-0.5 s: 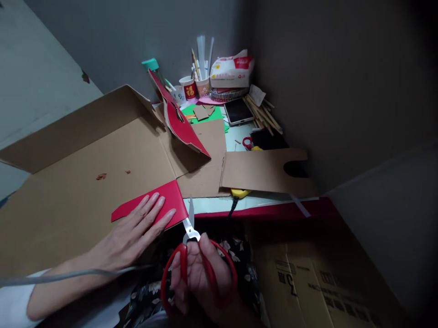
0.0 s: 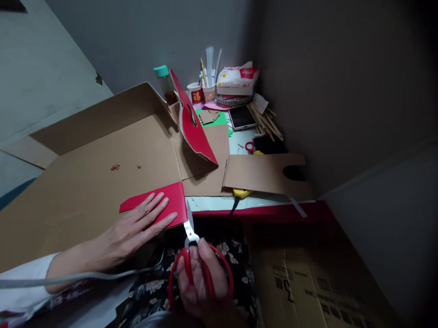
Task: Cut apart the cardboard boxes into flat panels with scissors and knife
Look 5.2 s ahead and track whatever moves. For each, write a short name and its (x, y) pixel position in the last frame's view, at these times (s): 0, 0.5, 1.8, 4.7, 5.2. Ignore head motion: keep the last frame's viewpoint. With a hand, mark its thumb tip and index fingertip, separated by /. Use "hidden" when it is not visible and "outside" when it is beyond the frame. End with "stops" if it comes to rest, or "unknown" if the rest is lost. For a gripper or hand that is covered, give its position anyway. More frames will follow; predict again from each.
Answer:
large red cardboard box with brown inside: (113, 178) (120, 174) (107, 155) hidden outside
large red-handled scissors: (193, 247) (189, 249) (183, 240) hidden (149, 264)
left hand: (145, 231)/(172, 218) (149, 234)/(173, 218) (95, 197)/(82, 155) unknown

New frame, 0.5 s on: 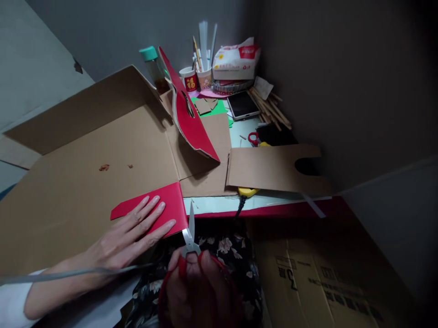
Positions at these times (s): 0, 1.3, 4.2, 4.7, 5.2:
large red cardboard box with brown inside: (106, 178) (84, 156) hidden outside outside
large red-handled scissors: (192, 257) (185, 258) hidden (137, 319) hidden
left hand: (146, 242)/(173, 223) (75, 209)/(48, 160) unknown
right hand: (187, 247)/(155, 273) (165, 270)/(158, 284) unknown

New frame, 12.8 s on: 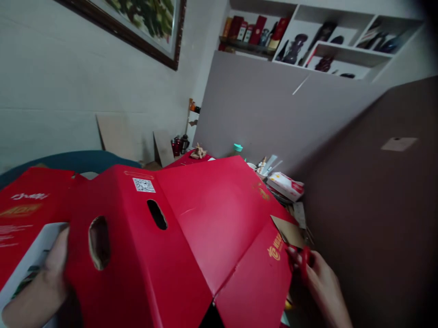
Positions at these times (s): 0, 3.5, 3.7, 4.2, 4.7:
large red-handled scissors: (303, 260) hidden hidden (191, 257) (185, 253)

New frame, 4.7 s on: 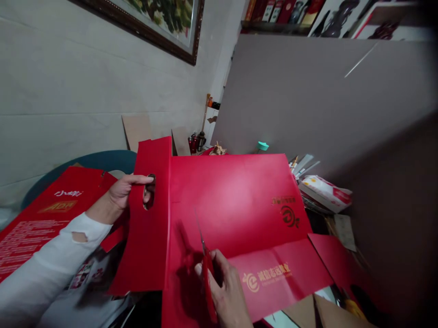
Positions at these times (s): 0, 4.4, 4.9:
large red cardboard box with brown inside: (219, 214) (292, 159) (280, 158)
large red-handled scissors: (207, 269) (315, 240) (303, 266)
left hand: (157, 173)/(158, 178) (190, 165)/(191, 156) (213, 172)/(216, 156)
right hand: (196, 261)/(203, 274) (298, 223)/(284, 224) (275, 261)/(275, 254)

